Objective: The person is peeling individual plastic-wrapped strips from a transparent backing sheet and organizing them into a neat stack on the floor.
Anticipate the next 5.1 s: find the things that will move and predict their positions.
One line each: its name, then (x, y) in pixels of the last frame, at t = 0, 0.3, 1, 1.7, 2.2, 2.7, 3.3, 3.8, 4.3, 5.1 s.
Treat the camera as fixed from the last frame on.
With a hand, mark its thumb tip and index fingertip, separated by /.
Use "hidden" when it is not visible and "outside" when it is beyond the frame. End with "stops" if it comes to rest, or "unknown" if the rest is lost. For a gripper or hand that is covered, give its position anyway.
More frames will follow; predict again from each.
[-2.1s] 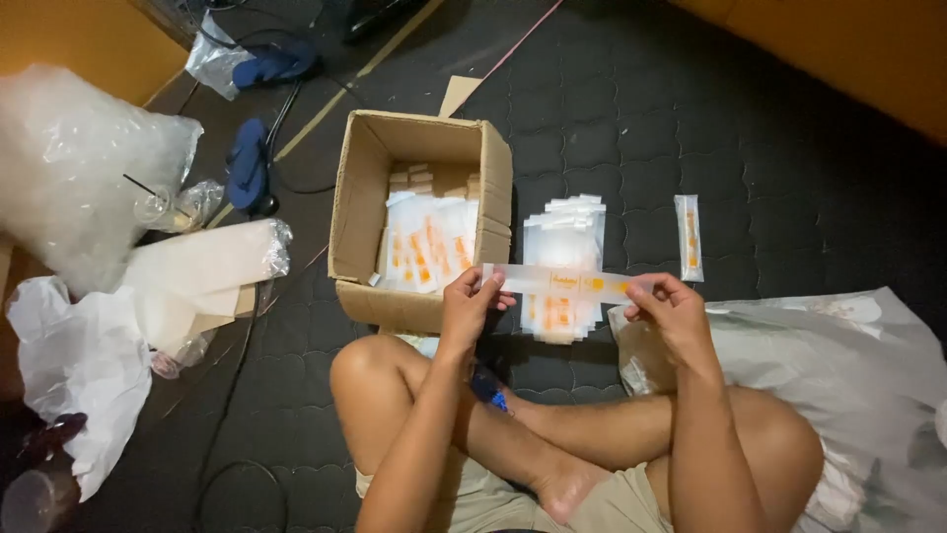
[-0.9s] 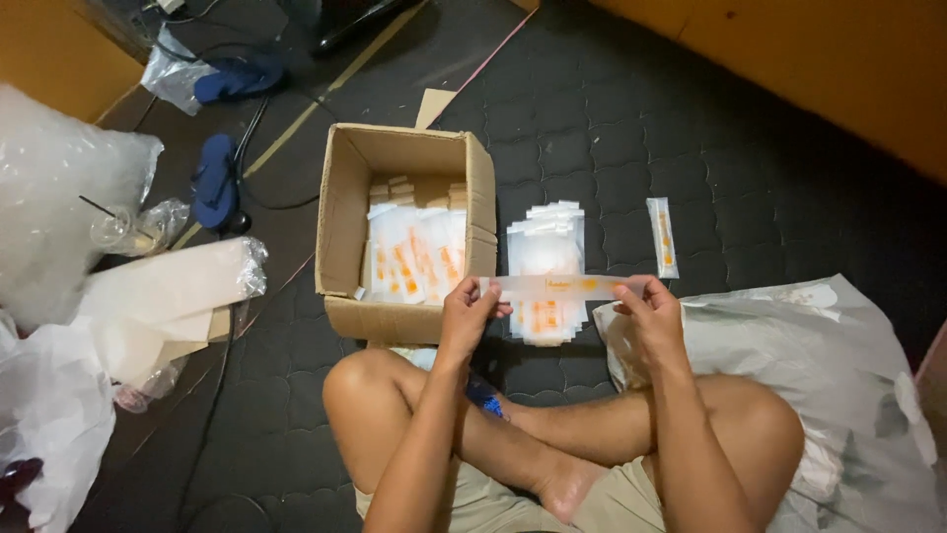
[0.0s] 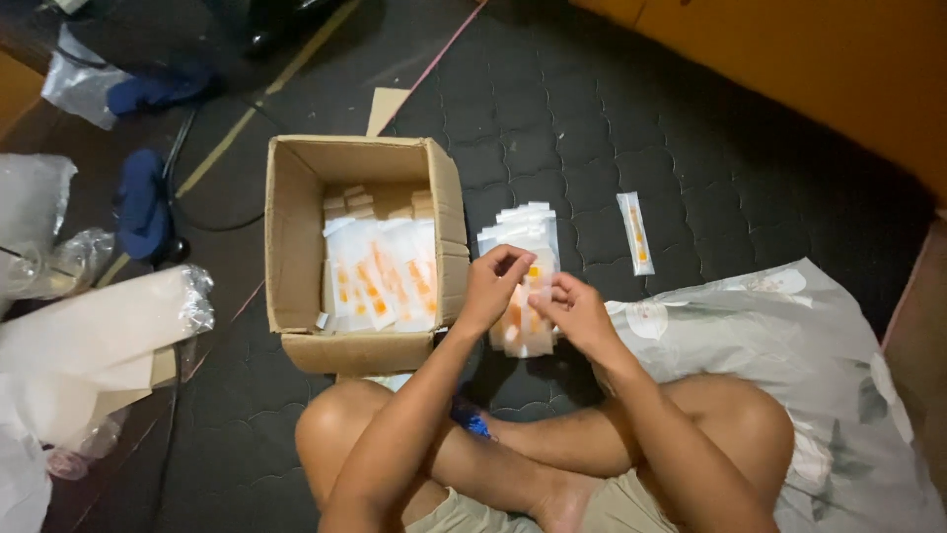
translucent plastic sleeve with orange print: (534, 293) (528, 312) (522, 308) (529, 288) (595, 263) (595, 273) (571, 259) (571, 259) (595, 262) (536, 302)
left hand: (530, 260)/(532, 259) (522, 246)/(523, 246) (522, 242)/(522, 243) (495, 233)/(498, 228) (515, 264)/(511, 263) (516, 273)/(516, 271) (482, 253)/(485, 250) (484, 254)/(487, 252) (502, 283)/(508, 280) (521, 260)/(518, 259)
right hand: (536, 302)/(538, 286) (532, 362)/(535, 348) (519, 360)/(518, 353) (556, 341)/(555, 336) (586, 284)/(585, 288) (573, 271)/(581, 264) (607, 262)/(612, 259) (607, 259)/(611, 260) (627, 251)/(632, 251) (535, 310)/(539, 298)

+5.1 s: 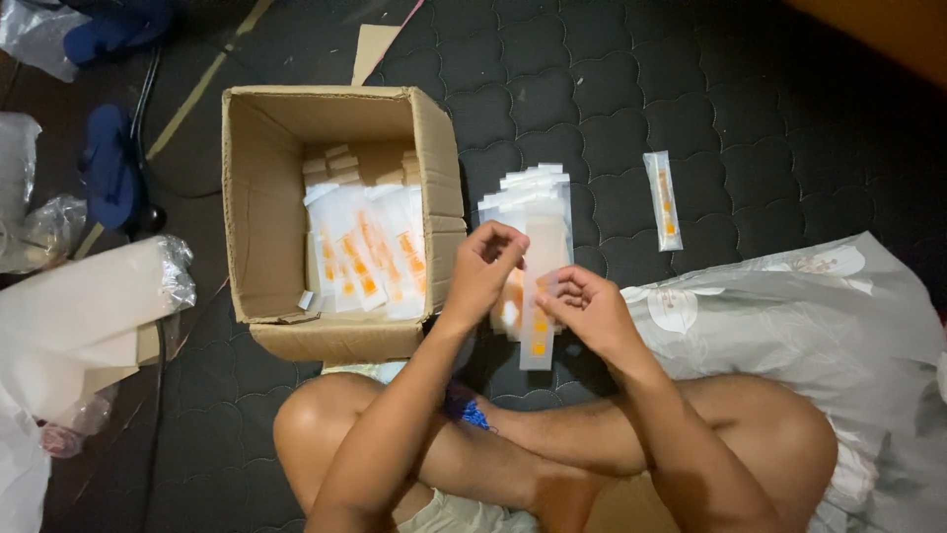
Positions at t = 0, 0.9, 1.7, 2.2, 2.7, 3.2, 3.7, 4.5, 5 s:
translucent plastic sleeve with orange print: (543, 292) (534, 274) (527, 272) (583, 304) (563, 306) (521, 283) (513, 281) (569, 246) (632, 288)
left hand: (526, 244)/(523, 242) (515, 220)/(514, 220) (507, 215)/(507, 217) (547, 300)/(556, 296) (559, 257)/(558, 252) (497, 206)/(498, 205) (488, 201)/(490, 198) (468, 226)/(471, 215) (547, 280)/(553, 280)
right hand: (542, 300)/(547, 285) (540, 360)/(537, 347) (531, 358)/(539, 361) (575, 316)/(579, 316) (578, 287)/(558, 279) (544, 327)/(529, 323) (535, 335)/(525, 337) (623, 270)/(655, 238) (560, 279)/(569, 277)

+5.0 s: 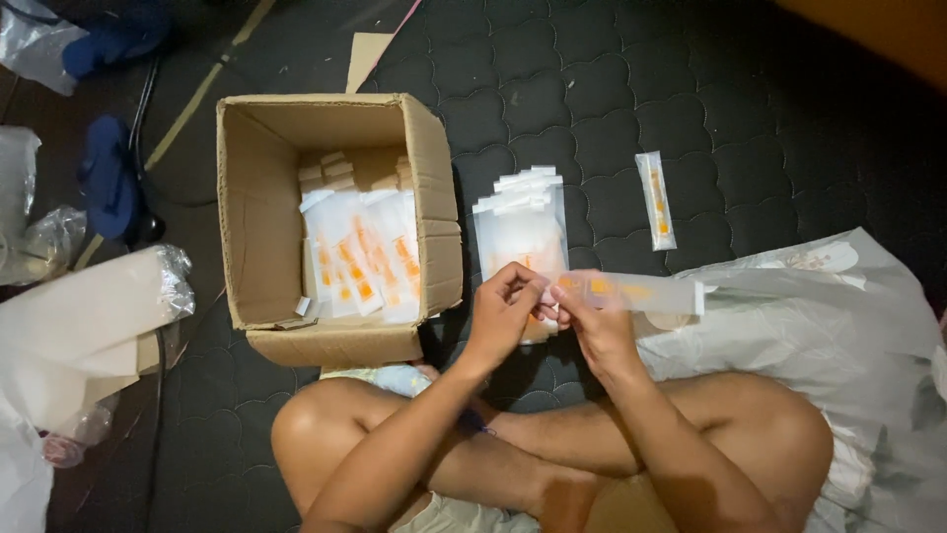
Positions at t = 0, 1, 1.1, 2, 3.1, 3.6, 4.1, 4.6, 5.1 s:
translucent plastic sleeve with orange print: (624, 293) (578, 249) (579, 249) (603, 281) (526, 309) (531, 307) (530, 280) (598, 265) (559, 255)
left hand: (540, 286)/(546, 287) (474, 249)/(481, 249) (474, 249)/(481, 249) (528, 320)/(537, 309) (520, 240)/(515, 241) (521, 238)/(517, 239) (493, 225)/(489, 227) (524, 269)/(520, 271) (491, 264)/(486, 260)
right hand: (553, 285)/(562, 284) (628, 255)/(631, 252) (627, 253)/(631, 251) (622, 251)/(630, 243) (532, 363)/(535, 352) (526, 364)/(533, 349) (560, 330)/(557, 314) (574, 282)/(579, 278) (636, 255)/(639, 253)

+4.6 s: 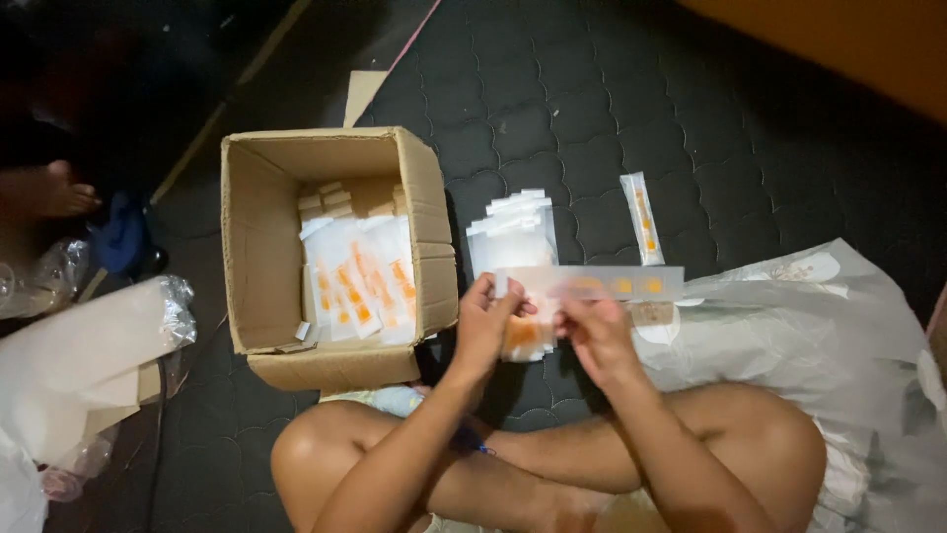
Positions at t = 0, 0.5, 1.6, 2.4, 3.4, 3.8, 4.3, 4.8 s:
translucent plastic sleeve with orange print: (589, 283) (551, 274) (584, 284) (523, 332) (516, 320) (552, 330) (546, 303) (526, 292)
left hand: (518, 288)/(515, 290) (486, 284)/(482, 280) (518, 325)/(516, 320) (507, 262)/(504, 258) (495, 248)/(491, 244) (527, 316)/(534, 314) (536, 286)/(536, 281) (517, 257)/(513, 257)
right hand: (567, 300)/(573, 296) (625, 273)/(628, 271) (657, 263)/(661, 260) (527, 337)/(532, 315) (529, 372)/(529, 369) (550, 333)/(552, 331) (556, 306)/(540, 302) (531, 352)/(522, 358)

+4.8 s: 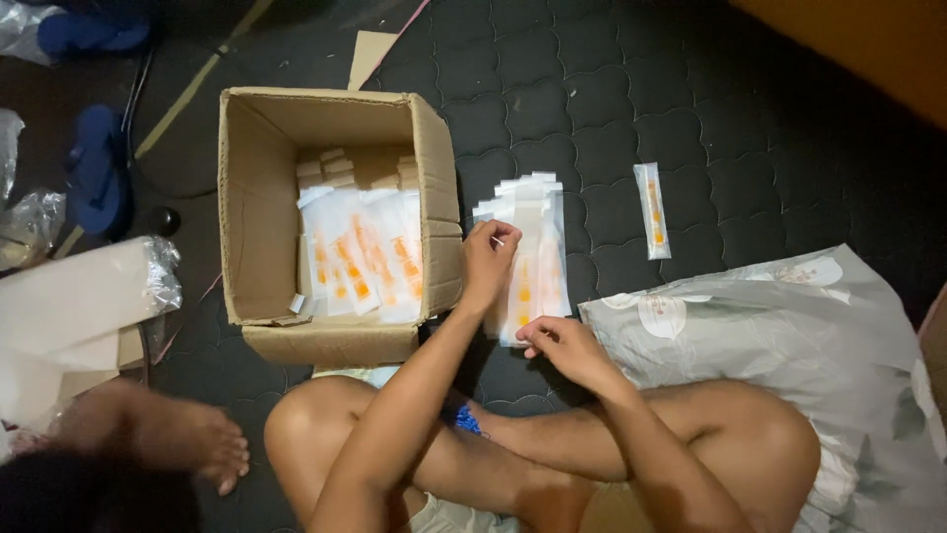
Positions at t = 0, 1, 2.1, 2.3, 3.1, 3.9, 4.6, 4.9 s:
translucent plastic sleeve with orange print: hidden hidden (411, 273) (406, 272) (510, 285) (548, 285) (550, 268) (553, 268)
left hand: (519, 237)/(515, 237) (516, 249)/(514, 212) (348, 238)/(346, 229) (343, 233)/(341, 221) (476, 271)/(475, 259) (486, 265)/(490, 260) (466, 259)/(469, 254) (469, 260)/(473, 253)
right hand: (529, 335)/(520, 340) (524, 343)/(525, 338) (414, 252)/(414, 232) (404, 242)/(404, 211) (529, 317)/(527, 306) (592, 300)/(591, 284) (630, 278)/(626, 258) (627, 278)/(623, 259)

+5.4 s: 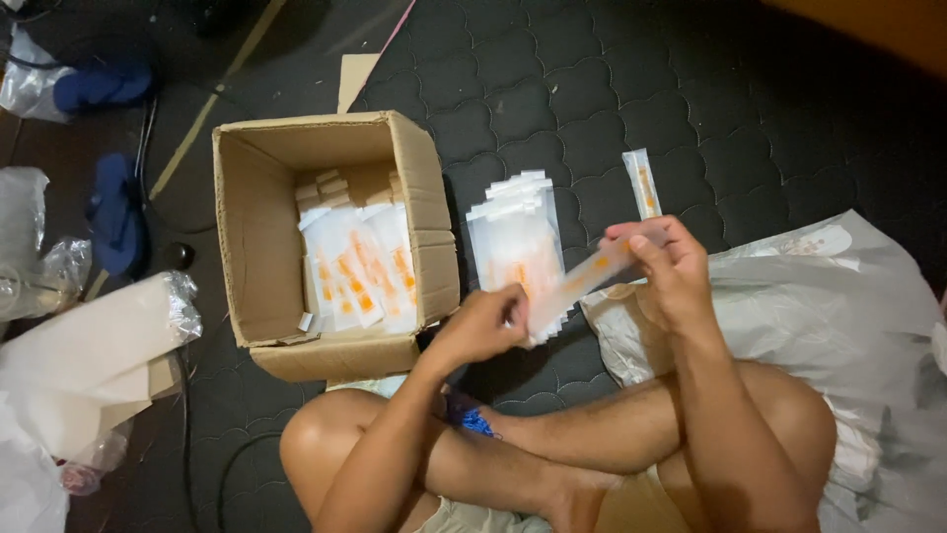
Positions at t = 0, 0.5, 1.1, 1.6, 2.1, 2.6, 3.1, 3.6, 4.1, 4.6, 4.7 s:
translucent plastic sleeve with orange print: (587, 275) (553, 310) (520, 304) (520, 306) (516, 294) (583, 241) (588, 268) (569, 250) (564, 249) (587, 252) (596, 253)
left hand: (520, 329)/(520, 321) (556, 258)/(552, 254) (500, 223)/(497, 222) (502, 225)/(500, 225) (479, 221)/(481, 216) (480, 255)/(483, 250) (510, 273)/(516, 271) (474, 256)/(480, 245) (472, 253)/(477, 253) (489, 271)/(494, 272) (502, 291)/(507, 290)
right hand: (630, 234)/(626, 226) (556, 277)/(552, 259) (527, 371)/(524, 355) (526, 373)/(518, 357) (537, 355)/(531, 341) (633, 248)/(643, 257) (564, 269)/(573, 268) (612, 248)/(617, 248) (611, 249)/(613, 250) (626, 240)/(630, 243) (631, 236)/(636, 234)

